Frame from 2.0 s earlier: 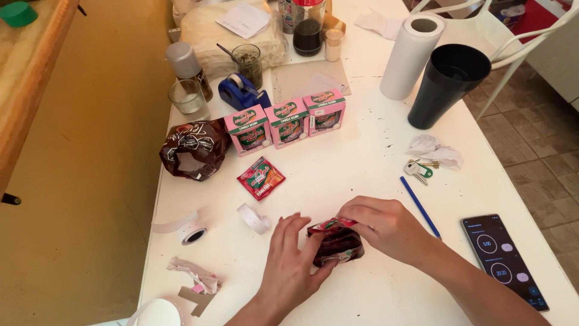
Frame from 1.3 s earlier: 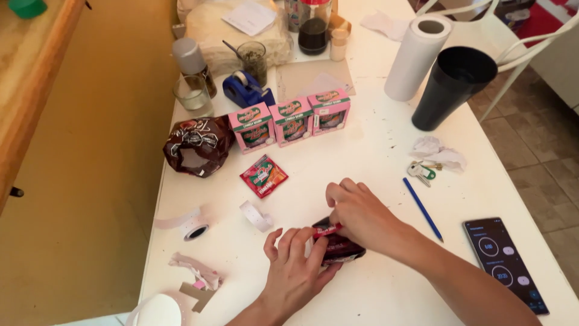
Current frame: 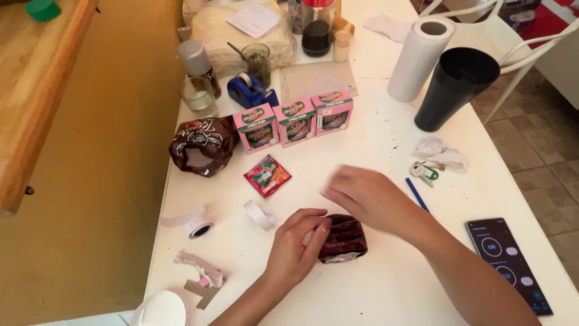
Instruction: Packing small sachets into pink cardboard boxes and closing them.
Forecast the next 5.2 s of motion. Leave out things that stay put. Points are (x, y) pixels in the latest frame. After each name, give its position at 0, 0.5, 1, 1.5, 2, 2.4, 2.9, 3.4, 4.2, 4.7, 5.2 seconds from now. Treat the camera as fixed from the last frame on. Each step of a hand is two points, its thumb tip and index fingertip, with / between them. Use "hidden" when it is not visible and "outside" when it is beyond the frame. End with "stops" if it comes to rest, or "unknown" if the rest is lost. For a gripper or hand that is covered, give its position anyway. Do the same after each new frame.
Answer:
open red box of sachets: (342, 240) (340, 239) (340, 241) (340, 244) (338, 244) (342, 243) (345, 247) (334, 240) (380, 129) (383, 96) (383, 96)
red sachet: (268, 176) (274, 180) (337, 217) (330, 228) hidden hidden hidden hidden hidden hidden hidden
left hand: (324, 226)/(331, 229) (339, 260)/(322, 221) (344, 257)/(321, 223) (341, 259)/(316, 223) (341, 257)/(318, 227) (321, 237)/(324, 230) (325, 231)/(318, 240) (333, 264)/(309, 225) (325, 261)/(323, 239) (367, 300)/(362, 267) unknown
right hand: (321, 195)/(331, 199) (280, 190)/(269, 165) (350, 211)/(350, 210) (350, 223)/(337, 221) (335, 230)/(342, 231) (334, 223)/(344, 232) (343, 224)/(352, 233) (345, 260)/(334, 199) (384, 151)/(387, 115) (357, 124)/(363, 101) (300, 265)/(281, 237)

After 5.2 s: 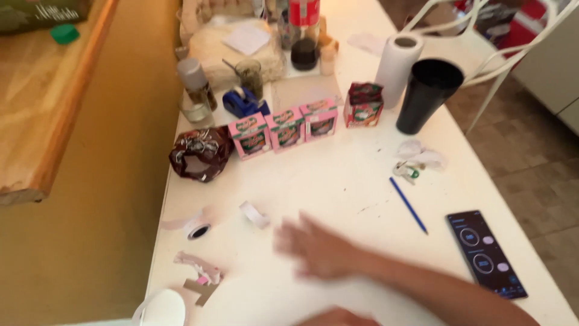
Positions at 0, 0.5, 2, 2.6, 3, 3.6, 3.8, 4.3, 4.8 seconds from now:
pink cardboard box: (319, 120) (319, 120) (303, 205) (311, 218) (308, 216) (311, 210) (308, 216) stops
small white label roll: (254, 215) (235, 212) (248, 203) stops
crumpled white paper towel: (422, 154) (422, 154) (422, 154) (422, 154) (418, 153) (295, 215) (331, 183) (322, 187) (296, 220)
right hand: (294, 265)/(276, 238) (332, 244)/(329, 244) (327, 210)/(320, 194) (378, 173)/(365, 171) (425, 148)/(427, 143) (294, 215)/(312, 222) (313, 194)/(326, 196) (313, 192)/(314, 190) (312, 205)/(306, 200)

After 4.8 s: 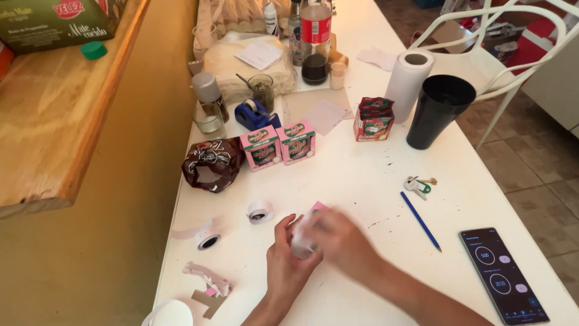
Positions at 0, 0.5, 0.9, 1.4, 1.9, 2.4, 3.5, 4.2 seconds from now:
crumpled white paper towel: (303, 234) (315, 200) (342, 237) (344, 229) (308, 236) (326, 247) (347, 221) (330, 246)
left hand: (322, 247)/(295, 217) (323, 247)/(311, 219) (327, 248)/(302, 210) (329, 255)/(324, 226) (324, 249)/(299, 204) (314, 255)/(303, 207) (318, 248)/(311, 221) (293, 252)/(296, 210)
right hand: (318, 219)/(313, 213) (324, 208)/(312, 201) (339, 211)/(345, 227) (347, 232)/(334, 231) (328, 244)/(319, 235) (323, 255)/(319, 252) (341, 229)/(339, 220) (333, 237)/(333, 233)

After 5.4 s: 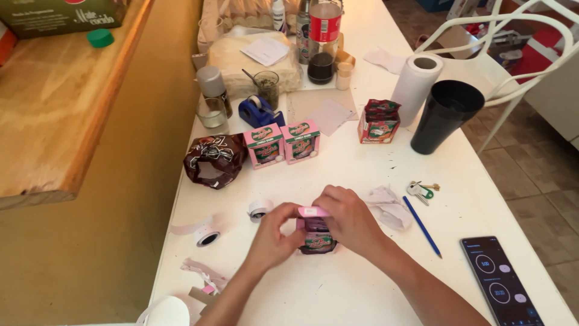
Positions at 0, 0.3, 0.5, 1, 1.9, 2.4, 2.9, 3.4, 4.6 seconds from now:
left hand: (305, 228)/(308, 212) (312, 220)/(311, 213) (314, 220)/(314, 215) (312, 219)/(315, 213) (318, 219)/(320, 214) (311, 219)/(311, 199) (315, 212)/(315, 195) (315, 218)/(313, 198) (310, 212)/(306, 205)
right hand: (325, 211)/(317, 212) (320, 207)/(320, 206) (320, 209)/(321, 208) (325, 209)/(322, 209) (331, 211)/(325, 207) (327, 197)/(327, 199) (336, 202)/(326, 194) (335, 216)/(322, 194) (323, 216)/(317, 213)

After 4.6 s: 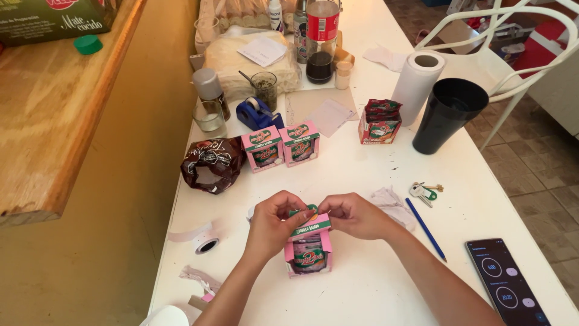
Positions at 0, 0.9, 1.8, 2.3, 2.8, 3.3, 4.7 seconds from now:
pink cardboard box: (308, 246) (309, 238) (313, 238) (312, 237) (308, 234) (312, 237) (315, 231)
left hand: (310, 217)/(305, 210) (295, 224)/(295, 211) (299, 222)/(299, 194) (298, 211)/(300, 207) (299, 216)/(300, 204) (295, 223)/(283, 220) (316, 241)/(308, 224)
right hand: (323, 221)/(317, 217) (318, 219)/(321, 219) (324, 224)/(332, 208) (323, 233)/(319, 219) (320, 248)/(323, 236) (329, 223)/(329, 216) (322, 214)/(321, 212)

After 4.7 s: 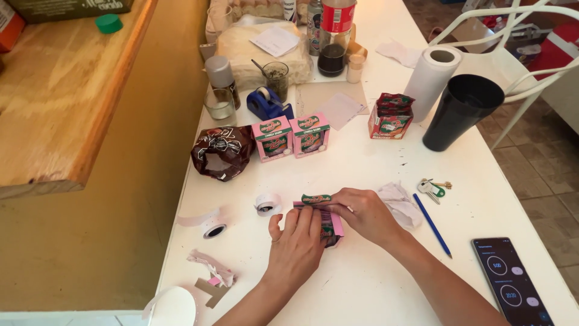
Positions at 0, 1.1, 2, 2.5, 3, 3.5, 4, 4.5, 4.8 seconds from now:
pink cardboard box: (322, 223) (319, 220) (317, 235) (315, 233) (315, 232) (314, 230) (317, 232) (314, 239) (314, 238)
pink cardboard box: (310, 135) (310, 135) (308, 137) (307, 149) stops
left hand: (322, 233)/(315, 215) (328, 236)/(318, 229) (305, 223)/(307, 228) (305, 223)/(306, 228) (305, 221)/(305, 226) (303, 220)/(302, 227) (301, 222)/(294, 238) stops
right hand: (330, 206)/(328, 204) (329, 205)/(331, 203) (287, 100)/(296, 102) (280, 98)/(284, 108) (294, 110)/(296, 113) (303, 119)/(307, 120) (330, 190)/(327, 194) (322, 229)/(325, 228) (316, 227)/(319, 224)

